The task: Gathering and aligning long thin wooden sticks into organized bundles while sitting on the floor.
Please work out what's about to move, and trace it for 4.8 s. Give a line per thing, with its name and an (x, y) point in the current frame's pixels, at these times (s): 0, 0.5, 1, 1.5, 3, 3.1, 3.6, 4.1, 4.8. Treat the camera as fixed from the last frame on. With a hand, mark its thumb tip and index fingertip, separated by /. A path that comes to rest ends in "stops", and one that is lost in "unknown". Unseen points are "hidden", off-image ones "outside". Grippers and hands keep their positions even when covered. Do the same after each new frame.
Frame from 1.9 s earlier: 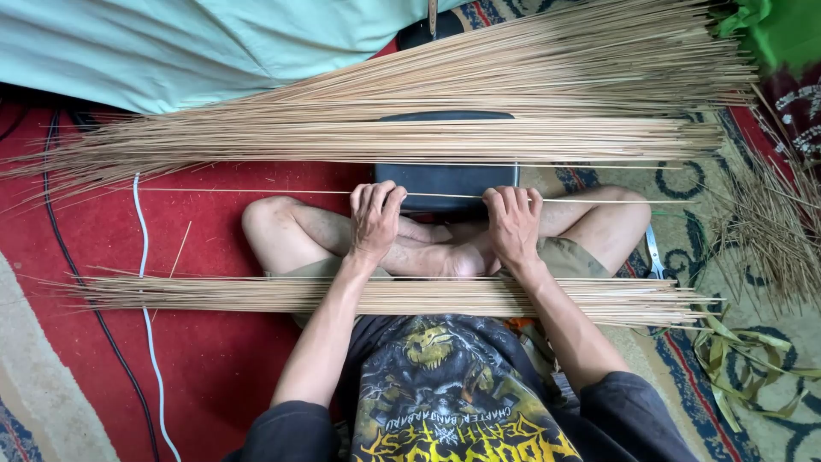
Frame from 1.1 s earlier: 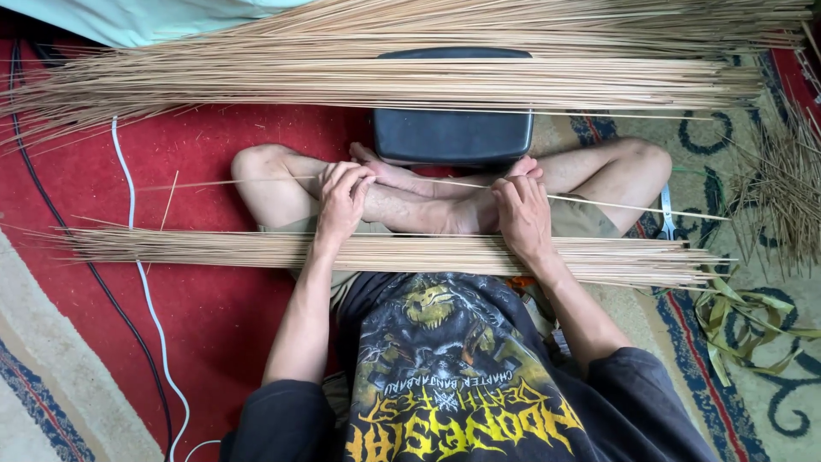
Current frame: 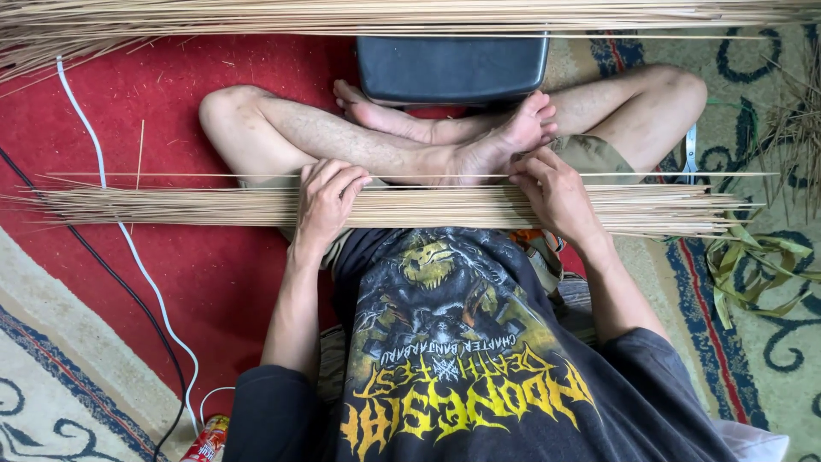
long thin wooden stick: (413, 177) (413, 198) hidden hidden hidden hidden hidden hidden hidden
long thin wooden stick: hidden hidden hidden hidden (420, 10) (421, 10) (416, 22) (415, 56) (414, 135)
left hand: (370, 177)/(369, 176) (375, 200)/(372, 198) (373, 200)/(367, 198) (377, 194)/(371, 184) (401, 38)/(391, 16) (401, 37)/(389, 10) (400, 35)/(397, 21) (362, 62)/(358, 58) (328, 140)/(330, 138)
right hand: (511, 178)/(512, 176) (517, 202)/(518, 199) (512, 210)/(514, 199) (515, 206)/(517, 185) (502, 18)/(506, 9) (502, 17)/(508, 8) (508, 20)/(516, 22) (522, 50)/(532, 53) (538, 133)/(548, 130)

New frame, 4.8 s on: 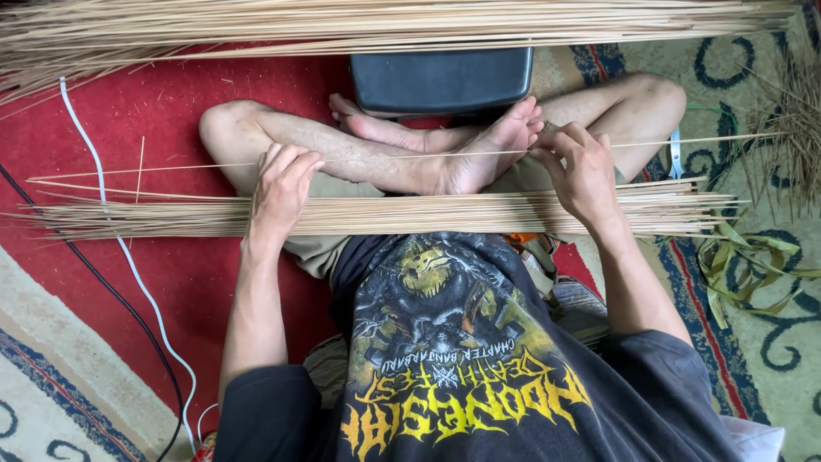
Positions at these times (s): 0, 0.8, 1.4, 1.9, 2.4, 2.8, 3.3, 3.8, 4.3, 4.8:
long thin wooden stick: (408, 155) (414, 206) hidden hidden hidden hidden hidden hidden hidden hidden
left hand: (325, 161)/(326, 159) (334, 207)/(331, 210) (335, 208)/(324, 198) (344, 206)/(338, 197) (370, 171)/(359, 164) (384, 117)/(379, 111) (410, 48)/(415, 45) (425, 30)/(425, 27) (429, 26)/(429, 21) (426, 27)/(423, 19)
right hand: (528, 153)/(538, 149) (533, 203)/(540, 201) (527, 209)/(535, 191) (524, 202)/(525, 188) (514, 173)/(518, 160) (511, 104)/(517, 93) (499, 48)/(509, 35) (484, 26)/(491, 27) (483, 26)/(492, 22) (490, 17)/(494, 17)

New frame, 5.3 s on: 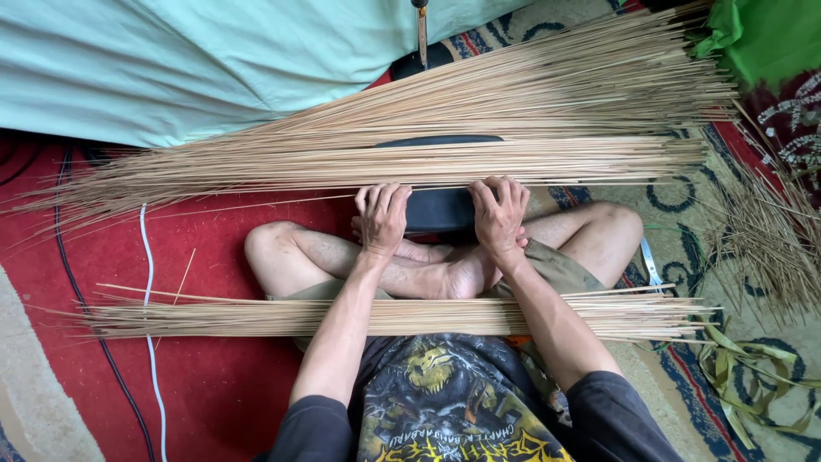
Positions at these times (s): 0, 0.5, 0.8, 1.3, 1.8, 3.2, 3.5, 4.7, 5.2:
long thin wooden stick: (418, 189) (417, 208) (411, 219) (411, 224) (420, 231) (437, 241) (451, 251) hidden hidden
left hand: (411, 191)/(411, 187) (397, 211)/(397, 205) (371, 223)/(371, 217) (342, 229)/(301, 205) (338, 232)/(334, 229) (291, 222)/(288, 223) (217, 233)/(203, 224) (348, 293)/(347, 291) (347, 282)/(338, 284)
right hand: (467, 186)/(470, 184) (481, 204)/(479, 204) (488, 214)/(486, 216) (498, 222)/(494, 228) (501, 227)/(500, 230) (496, 235)/(496, 237) (481, 252)/(485, 250) (442, 288)/(443, 281) (436, 279)/(439, 269)

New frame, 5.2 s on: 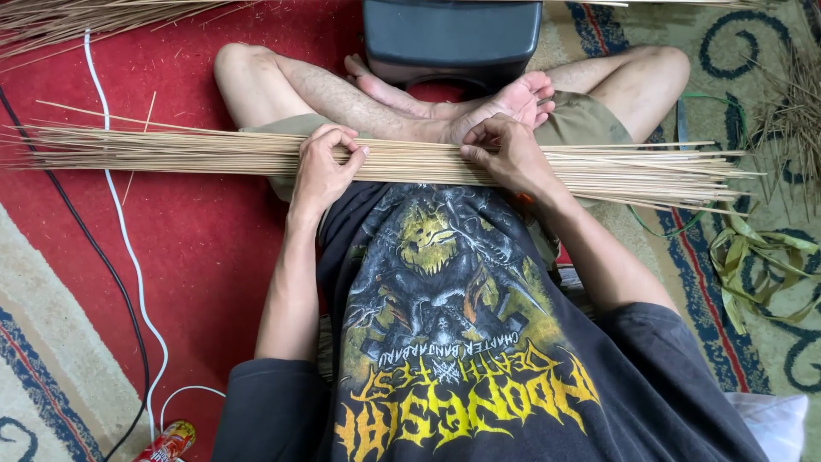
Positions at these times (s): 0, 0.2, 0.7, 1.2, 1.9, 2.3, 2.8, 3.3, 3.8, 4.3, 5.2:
long thin wooden stick: hidden hidden hidden hidden outside outside (341, 10) (350, 46) (358, 80) (378, 124) hidden
left hand: (365, 152)/(356, 154) (362, 127)/(351, 119) (394, 18)/(388, 10) (404, 2)/outside outside (404, 2)/outside (382, 11)/(379, 6) (338, 50)/(336, 44) (336, 80)/(333, 74) (327, 124)/(327, 124) (321, 140)/(319, 136)
right hand: (463, 157)/(466, 147) (472, 128)/(476, 115) (500, 29)/(506, 18) outside outside (498, 4)/(498, 1) (514, 15)/(514, 13) (539, 45)/(547, 46) (537, 91)/(545, 87) (535, 122)/(537, 119) (517, 146)/(521, 134)

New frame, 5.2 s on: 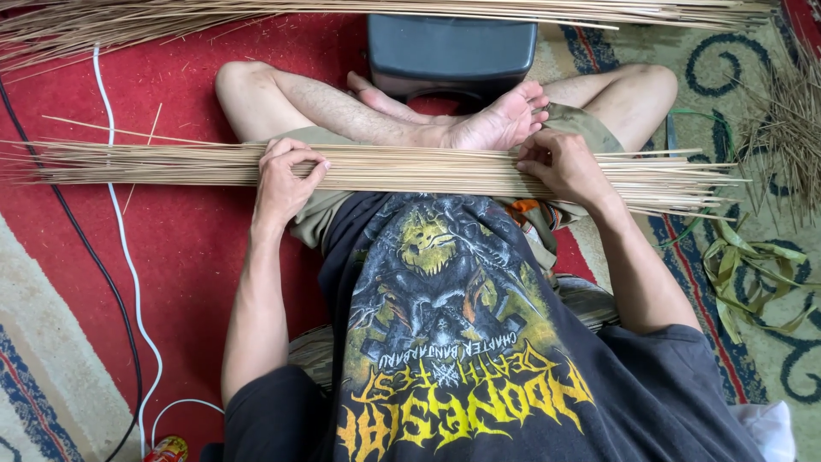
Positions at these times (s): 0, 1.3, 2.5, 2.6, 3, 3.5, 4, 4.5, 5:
long thin wooden stick: hidden hidden (302, 18) (306, 24) (342, 78) (354, 128) (373, 172) hidden hidden
left hand: (326, 165)/(324, 162) (381, 41)/(378, 30) (376, 25)/(376, 21) (377, 29)/(376, 27) (351, 79)/(350, 77) (362, 128)/(364, 127) (367, 171)/(366, 170) (362, 175)/(362, 172) (361, 126)/(356, 118)
right hand: (518, 173)/(522, 161) (509, 46)/(518, 34) (529, 46)/(538, 47) (542, 55)/(554, 58) (579, 102)/(587, 101) (541, 148)/(545, 140) (534, 186)/(537, 181) (533, 186)/(532, 176) (520, 125)/(525, 116)

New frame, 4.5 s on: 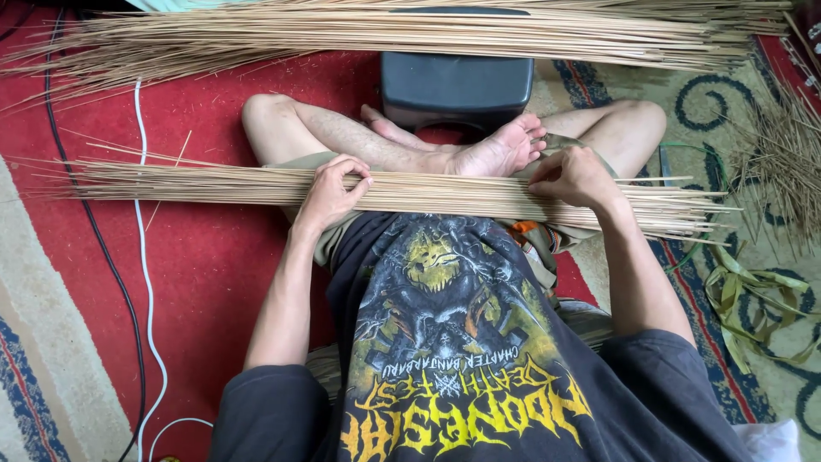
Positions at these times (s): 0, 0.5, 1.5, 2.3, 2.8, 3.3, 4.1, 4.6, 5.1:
long thin wooden stick: hidden hidden hidden (370, 40) (368, 70) (368, 143) hidden hidden hidden
left hand: (369, 182)/(369, 179) (368, 137)/(364, 130) (395, 41)/(397, 37) (400, 36)/(398, 33) (366, 73)/(368, 67) (358, 144)/(361, 139) (363, 194)/(362, 192) (367, 189)/(360, 178) (375, 151)/(369, 141)
right hand: (532, 193)/(531, 184) (518, 136)/(523, 128) (500, 45)/(506, 40) (510, 38)/(518, 40) (527, 85)/(537, 82) (533, 147)/(536, 142) (530, 197)/(534, 196) (524, 195)/(531, 185) (514, 157)/(518, 147)

